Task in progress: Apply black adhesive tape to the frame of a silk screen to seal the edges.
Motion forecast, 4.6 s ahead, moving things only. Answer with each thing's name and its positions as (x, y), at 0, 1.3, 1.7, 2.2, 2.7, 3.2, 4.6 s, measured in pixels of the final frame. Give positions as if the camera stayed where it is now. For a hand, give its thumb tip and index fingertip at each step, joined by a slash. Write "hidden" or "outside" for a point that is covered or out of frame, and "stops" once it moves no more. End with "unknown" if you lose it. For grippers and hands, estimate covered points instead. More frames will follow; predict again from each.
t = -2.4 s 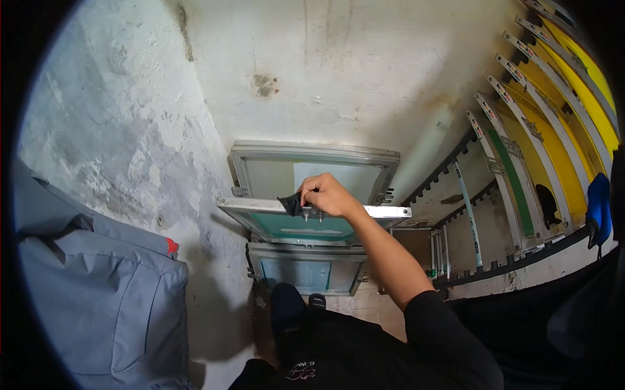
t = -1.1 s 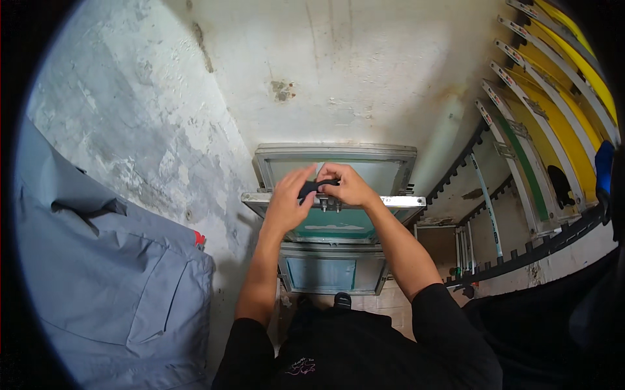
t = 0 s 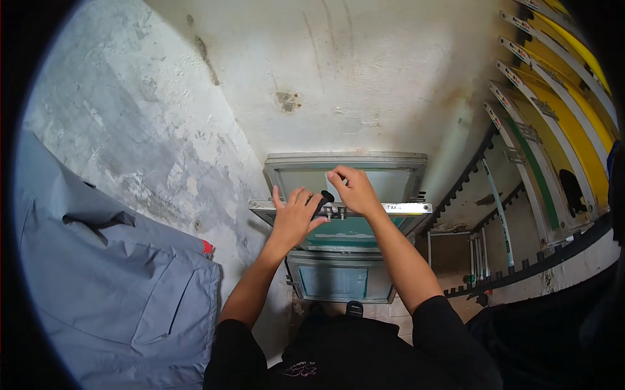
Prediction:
black cloth: (323, 199) (260, 195) (323, 198) (273, 195) (268, 197) (323, 197) (262, 197)
left hand: (325, 220)/(318, 196) (258, 218)/(259, 197) (317, 228)/(322, 204) (274, 222)/(274, 200) (265, 224)/(266, 199) (317, 227)/(319, 201) (265, 225)/(256, 199)
right hand: (328, 174)/(333, 177) (335, 172)/(337, 178) stops

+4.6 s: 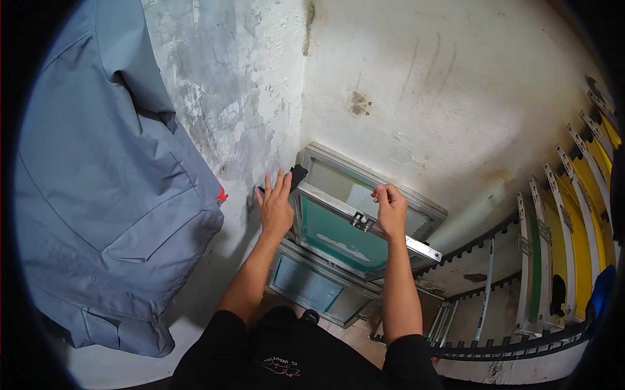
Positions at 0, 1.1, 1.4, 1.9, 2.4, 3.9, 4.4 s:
black cloth: (296, 175) (342, 199) (347, 203) (314, 180) (338, 198) hidden hidden
left hand: (285, 202)/(290, 174) (324, 229)/(342, 198) (321, 220)/(345, 197) (297, 200)/(309, 173) (316, 210)/(337, 191) (341, 228)/(342, 205) (354, 240)/(354, 202)

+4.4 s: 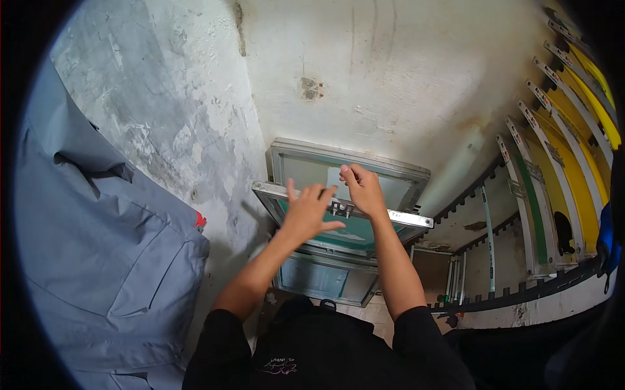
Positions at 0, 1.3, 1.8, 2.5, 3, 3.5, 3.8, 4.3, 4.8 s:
black cloth: hidden (330, 192) (327, 196) (288, 185) (331, 200) (263, 185) (294, 194) (325, 184) (348, 171)
left hand: (341, 226)/(330, 189) (325, 218)/(329, 184) (320, 205)/(330, 185) (284, 199)/(291, 177) (328, 211)/(336, 189) (266, 193)/(268, 172) (296, 202)/(303, 180) (333, 177)/(322, 175) (333, 171)/(320, 173)
right hand: (343, 167)/(345, 176) (356, 162)/(356, 171) (354, 159)/(357, 169) (355, 158)/(356, 170) (354, 161)/(357, 171) (358, 158)/(358, 168) (355, 159)/(356, 169) (333, 180)/(336, 178) (342, 178)/(347, 170)

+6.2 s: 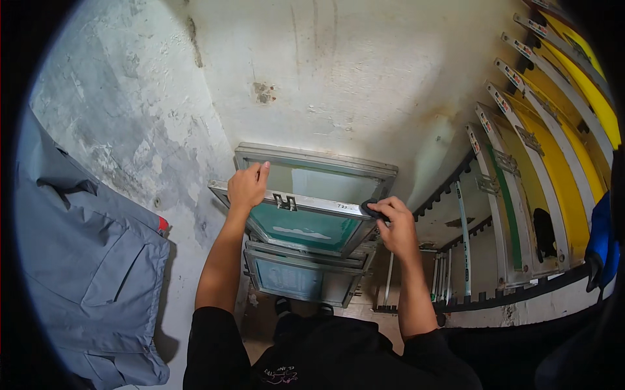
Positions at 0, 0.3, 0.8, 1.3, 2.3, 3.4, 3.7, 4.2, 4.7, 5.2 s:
black cloth: (372, 210) (328, 202) (290, 191) (299, 193) (315, 188) (298, 188) (305, 185) (303, 186) (280, 187) (291, 214)
green silk screen with aluminum frame: (299, 223) (299, 224) (292, 224) (294, 225) (288, 221) (283, 218) stops
left hand: (267, 163)/(259, 177) (267, 165)/(259, 178) (268, 166)/(262, 178) (267, 165)/(261, 177) (276, 165)/(269, 177) (279, 169)/(275, 176) stops
right hand: (380, 220)/(371, 205) (345, 210)/(328, 199) (300, 196)/(278, 194) (309, 199)/(288, 196) (304, 176)/(312, 185) (284, 186)/(293, 185) (291, 184)/(301, 182) (291, 182)/(302, 179) (277, 196)/(274, 189) (294, 212)/(295, 201)

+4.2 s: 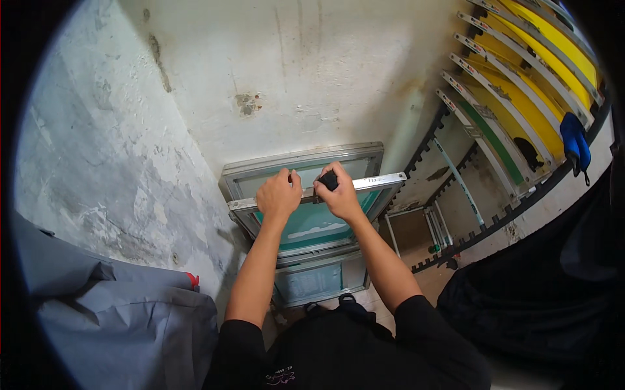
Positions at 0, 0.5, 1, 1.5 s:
black cloth: (328, 181) (309, 190) (331, 210) (316, 232)
right hand: (315, 182)/(324, 176) (309, 199)/(305, 194) (330, 208)/(332, 197) (320, 219)/(323, 209)

